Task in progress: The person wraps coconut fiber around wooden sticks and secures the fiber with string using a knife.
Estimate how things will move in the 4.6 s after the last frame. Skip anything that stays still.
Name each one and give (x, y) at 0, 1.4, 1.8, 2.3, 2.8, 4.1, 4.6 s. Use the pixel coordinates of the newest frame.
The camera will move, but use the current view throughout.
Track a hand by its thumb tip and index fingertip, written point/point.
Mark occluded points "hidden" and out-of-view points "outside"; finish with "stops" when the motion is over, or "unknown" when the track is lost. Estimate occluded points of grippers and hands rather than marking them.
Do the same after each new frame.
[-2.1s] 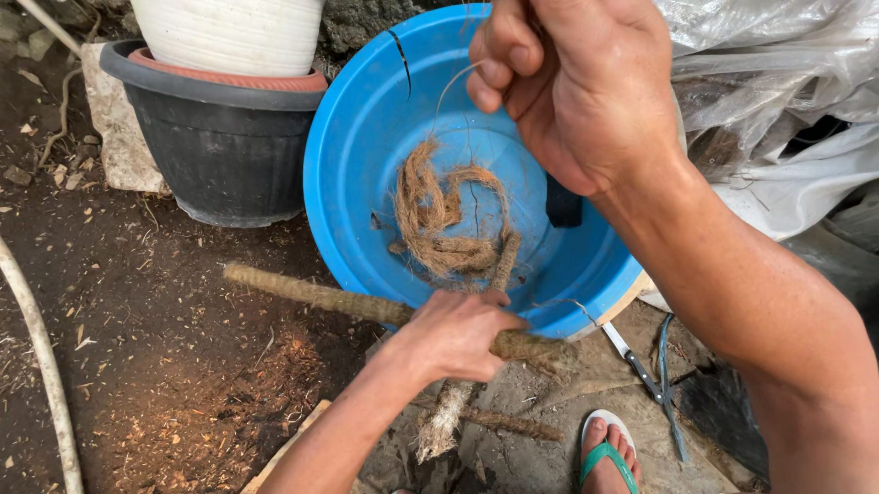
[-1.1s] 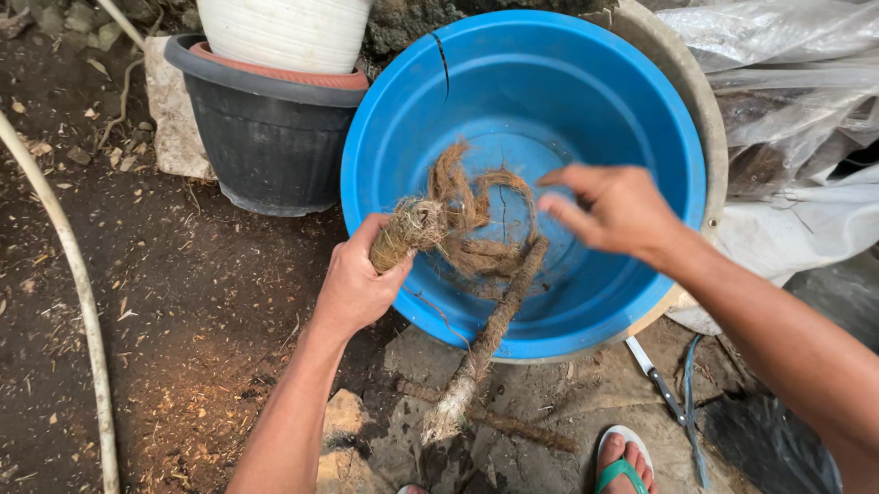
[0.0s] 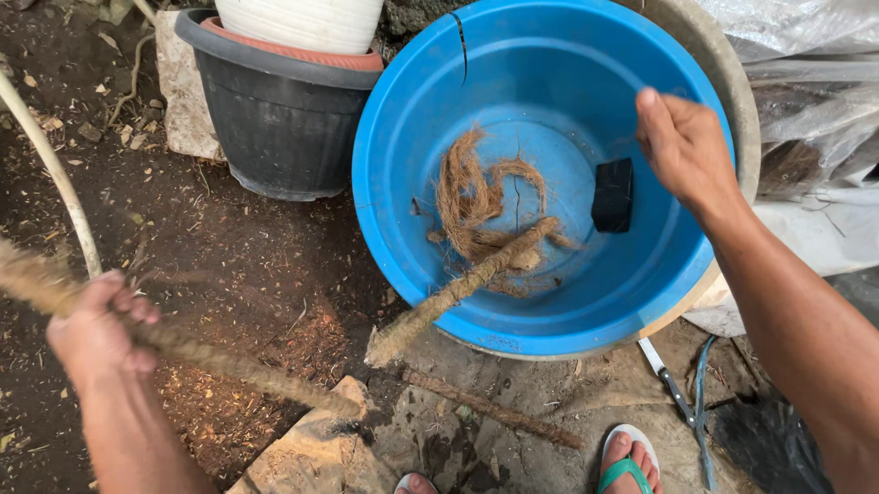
long fiber-wrapped stick: (158, 336) (241, 336) (408, 285) (448, 245) (362, 241) (353, 229) (309, 249)
thin string: hidden hidden hidden hidden hidden (639, 125) (679, 89)
left hand: (118, 283)/(113, 287) (304, 281)/(273, 262) (462, 253)/(448, 223) (500, 233)/(476, 200) (405, 209)/(376, 195) (387, 210)/(363, 198) (433, 250)/(449, 225)
right hand: (648, 92)/(651, 144) (507, 222)/(503, 210) (510, 236)/(506, 180) (555, 188)/(545, 177) (504, 223)/(505, 201) (705, 50)/(693, 54) outside

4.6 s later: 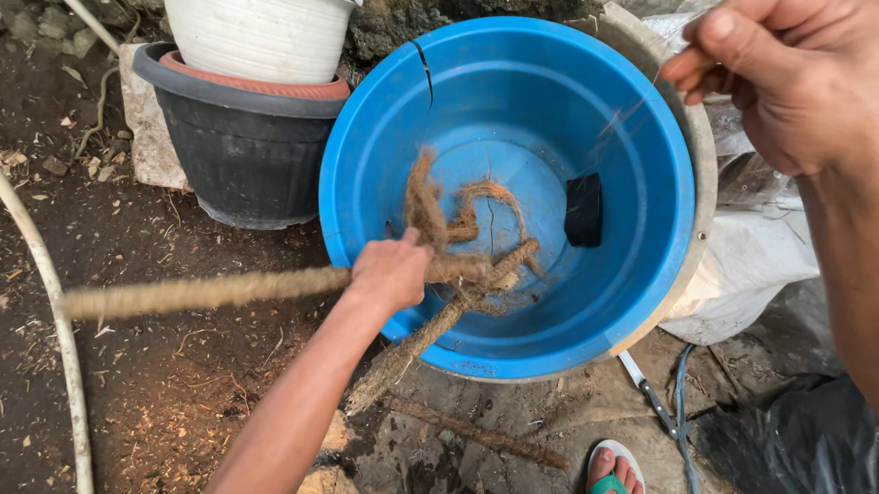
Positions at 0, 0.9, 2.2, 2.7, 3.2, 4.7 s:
long fiber-wrapped stick: (282, 285) (285, 285) (405, 298) (411, 291) (393, 288) (400, 321)
thin string: (615, 123) hidden hidden (501, 236) (488, 260) (491, 273)
left hand: (406, 281)/(422, 254) (409, 266)/(411, 234) (463, 266)/(442, 234) (463, 258)/(436, 227) (440, 243)/(423, 220) (477, 275)/(465, 240)
right hand: (720, 16)/(703, 40) outside (499, 231)/(499, 231) (522, 229)/(526, 232) (532, 244)/(536, 240) (505, 275)/(512, 261)

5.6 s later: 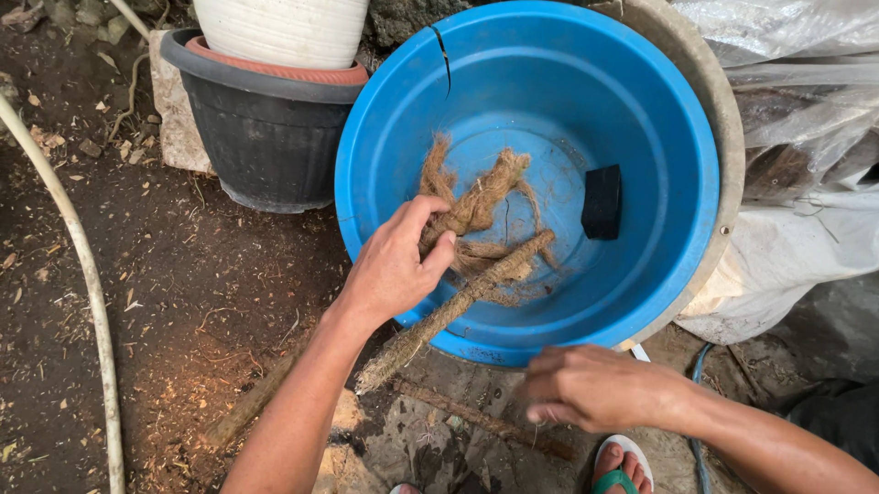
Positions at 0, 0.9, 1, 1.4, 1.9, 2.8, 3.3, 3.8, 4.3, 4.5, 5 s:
long fiber-wrapped stick: (378, 291) (398, 280) (392, 280) (396, 264) (345, 170) (501, 142) (484, 153) (502, 170) (468, 174) (463, 165) (428, 197)
thin string: hidden hidden hidden hidden hidden hidden hidden hidden (541, 275) (547, 272) (586, 285)
left hand: (452, 237)/(442, 209) (460, 246)/(451, 204) (449, 242)/(440, 201) (450, 234)/(440, 208) (480, 249)/(466, 215) (543, 270)/(529, 242) (517, 273)/(533, 247) (518, 281)/(521, 257) (512, 270)/(522, 255) (524, 270)/(526, 245) (511, 264)/(502, 224)
right hand: (530, 418)/(521, 401) (525, 243)/(527, 250) (531, 268)/(538, 272) (506, 362)/(501, 340) (517, 252)/(529, 217) (554, 264)/(553, 244) (571, 236)/(560, 239) (570, 231)/(559, 239) (575, 232)/(566, 239) (589, 230)/(581, 235) (660, 236)/(656, 237)

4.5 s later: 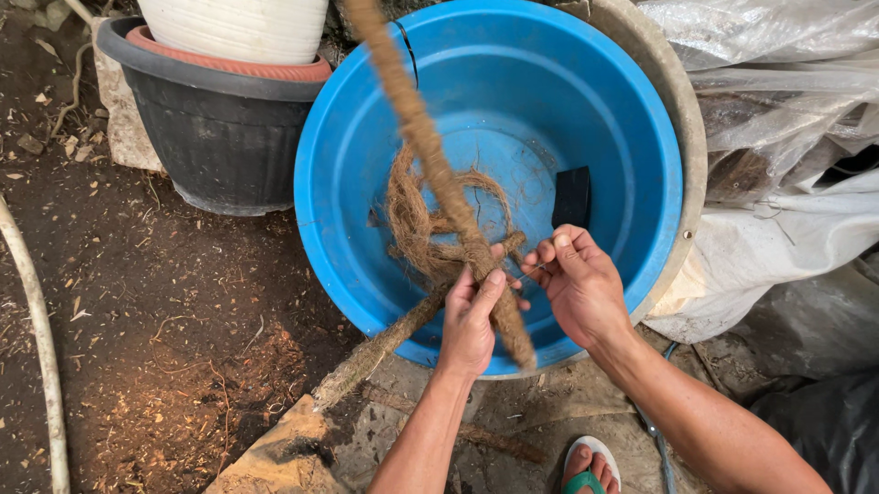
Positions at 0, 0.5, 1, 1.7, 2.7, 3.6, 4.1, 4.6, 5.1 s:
long fiber-wrapped stick: (437, 167) (400, 201) (295, 218) (312, 161) (445, 170) (449, 172) (450, 172) (472, 192) (480, 192)
black-handled knife: (640, 404) (640, 404) (640, 404) (640, 404) (627, 381) (570, 341) (571, 344) (566, 334) (591, 307)
thin string: (522, 277) (561, 291) (551, 296) hidden hidden hidden hidden hidden hidden
left hand: (499, 276)/(501, 249) (485, 271)/(476, 229) (456, 252)/(455, 280) (435, 280)/(440, 245) (481, 271)/(493, 241) (482, 279)/(495, 245) (486, 281)/(499, 249) (487, 277)/(506, 256) (492, 280)/(509, 259)
right hand: (564, 236)/(556, 240) (633, 243)/(629, 243) (627, 251)/(623, 247) (511, 380)/(495, 353) (628, 399)/(627, 371) (583, 372)/(572, 341) (578, 378)/(568, 345) (570, 355)/(562, 333) (611, 327)/(587, 295)

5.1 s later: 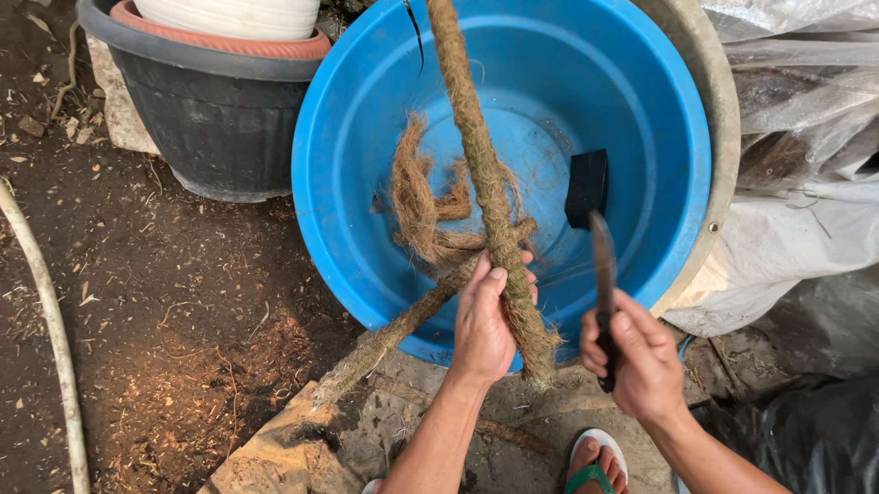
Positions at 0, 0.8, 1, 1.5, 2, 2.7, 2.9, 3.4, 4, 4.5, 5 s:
long fiber-wrapped stick: (486, 176) (474, 181) (463, 174) (476, 175) (455, 182) (450, 246) (442, 242) (459, 258) (482, 269) (486, 281) (469, 262)
black-handled knife: (604, 302) (630, 289) (721, 339) (651, 368) (659, 380) stops
thin string: hidden hidden hidden hidden (516, 291) (551, 260) (557, 242) (591, 197) (605, 149) hidden hidden
left hand: (498, 270)/(516, 247) (477, 280)/(511, 240) (477, 275)/(502, 240) (508, 279)/(516, 243) (509, 281)/(496, 231) (467, 263)/(482, 251) (450, 257)/(472, 239) (493, 256)/(477, 248) (488, 249)/(477, 240) (494, 259)/(487, 237) (511, 263)/(491, 226)
right hand: (624, 321)/(599, 286) (622, 326)/(607, 272) (716, 358)/(727, 314) (672, 341)/(679, 317) (531, 304)/(518, 298) (573, 238)/(567, 231) (583, 235)/(576, 229) (636, 160)/(628, 158) outside/(716, 7) (575, 188)/(583, 176) (597, 212)/(596, 232)

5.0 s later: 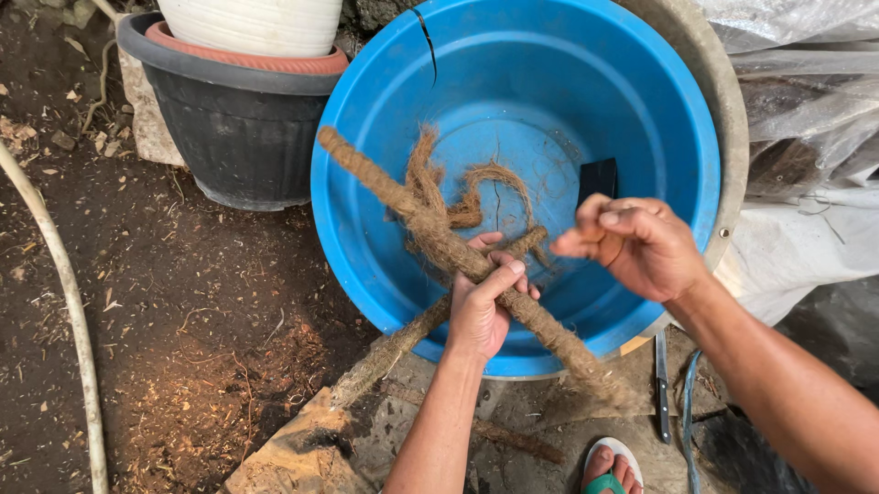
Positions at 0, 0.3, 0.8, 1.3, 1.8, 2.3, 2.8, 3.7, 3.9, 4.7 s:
long fiber-wrapped stick: (477, 268) (475, 268) (495, 278) (482, 255) (507, 249) (502, 259) (513, 234) (498, 257) stops
thin string: hidden hidden hidden (545, 256) (587, 196) (623, 195) (599, 218) (552, 263) (551, 255) (598, 186)
left hand: (517, 269)/(499, 234) (517, 272)/(501, 238) (517, 274)/(507, 250) (522, 273)/(507, 250) (518, 272)/(512, 252) (512, 272)/(516, 244) (532, 268)/(537, 240) (517, 273)/(517, 259) (521, 274)/(521, 260) (507, 273)/(509, 248)
right hand: (602, 220)/(601, 240) (569, 259)/(560, 272) (552, 301)/(545, 284) (565, 240)/(569, 231) (627, 170)/(639, 164) (724, 133)/(717, 153) (583, 219)/(596, 221) (572, 247)/(591, 258) (574, 258)/(578, 242) (660, 157)/(702, 179)

